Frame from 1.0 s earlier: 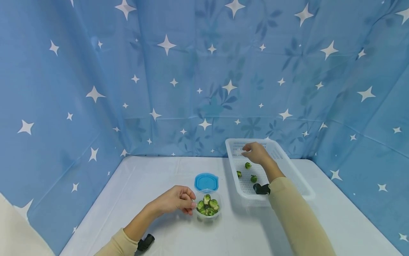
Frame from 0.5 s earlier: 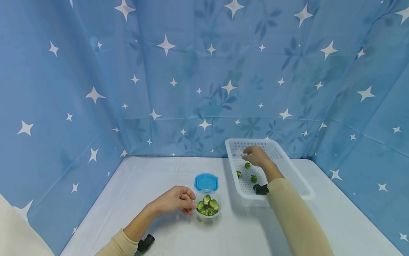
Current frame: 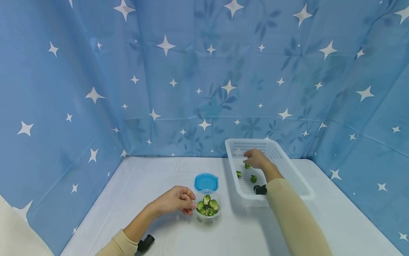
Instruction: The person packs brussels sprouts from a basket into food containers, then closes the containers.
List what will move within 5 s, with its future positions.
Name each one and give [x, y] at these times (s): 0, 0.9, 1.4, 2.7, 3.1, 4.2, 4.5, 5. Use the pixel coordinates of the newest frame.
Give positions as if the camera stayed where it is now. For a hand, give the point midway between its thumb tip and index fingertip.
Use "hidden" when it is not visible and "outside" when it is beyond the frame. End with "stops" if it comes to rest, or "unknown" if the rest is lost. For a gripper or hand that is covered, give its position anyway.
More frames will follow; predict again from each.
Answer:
brussels sprout: [247, 166] [248, 170] [248, 172] [241, 155] [233, 150] [213, 170] [210, 180] [207, 195]
right hand: [247, 159] [250, 168] [251, 172] [243, 155] [235, 148] [217, 171] [215, 182] [213, 196]

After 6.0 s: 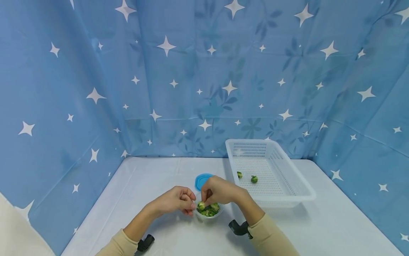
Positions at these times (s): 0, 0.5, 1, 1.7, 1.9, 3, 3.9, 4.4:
right hand: [207, 207] [205, 208] [205, 209] [205, 208] [205, 208] [212, 172] [228, 157] [237, 151]

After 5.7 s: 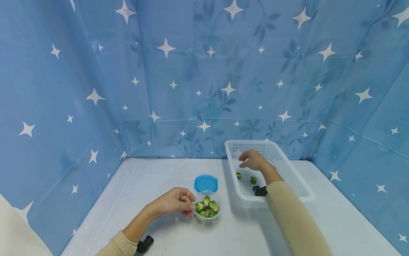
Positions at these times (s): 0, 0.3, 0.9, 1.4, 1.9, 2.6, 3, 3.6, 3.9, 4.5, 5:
brussels sprout: [239, 176] [239, 176] [239, 176] [239, 177] [241, 175] [241, 168] [241, 159] [232, 151] [226, 151] [216, 158] [212, 169]
right hand: [242, 163] [241, 168] [241, 175] [241, 177] [244, 176] [243, 169] [242, 159] [233, 153] [227, 153] [217, 160] [214, 171]

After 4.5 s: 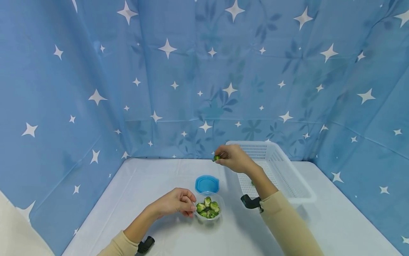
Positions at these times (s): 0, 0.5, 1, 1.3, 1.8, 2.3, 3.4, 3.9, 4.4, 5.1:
brussels sprout: [217, 159] [213, 170] [212, 180] [213, 188] [215, 200] [217, 206] [216, 211] stops
right hand: [218, 160] [215, 172] [214, 182] [215, 189] [218, 201] [218, 208] [218, 212] [218, 212] [216, 206] [215, 174]

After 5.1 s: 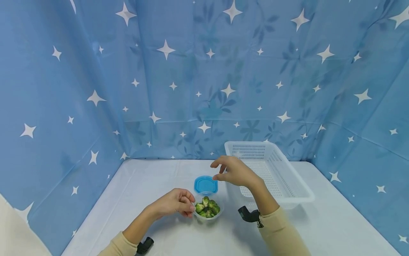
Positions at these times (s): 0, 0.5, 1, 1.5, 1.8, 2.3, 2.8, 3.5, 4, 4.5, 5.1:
brussels sprout: [253, 181] [253, 181] [253, 181] [253, 181] [253, 181] [253, 181] [253, 181] [252, 182] [252, 180] [249, 169] [244, 157]
right hand: [214, 174] [224, 158] [237, 151] [245, 153] [246, 156] [248, 168] [254, 177] [255, 183] [255, 181] [253, 169] [246, 157]

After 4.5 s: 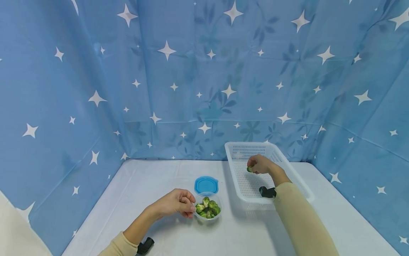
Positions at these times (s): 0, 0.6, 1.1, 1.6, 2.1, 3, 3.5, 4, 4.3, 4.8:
brussels sprout: [250, 169] [244, 157] [232, 152] [219, 159] [213, 165] [208, 182] [205, 191] [204, 204] [202, 208] [201, 210]
right hand: [253, 170] [246, 158] [234, 154] [221, 160] [215, 168] [210, 185] [208, 193] [206, 206] [206, 209] [206, 213]

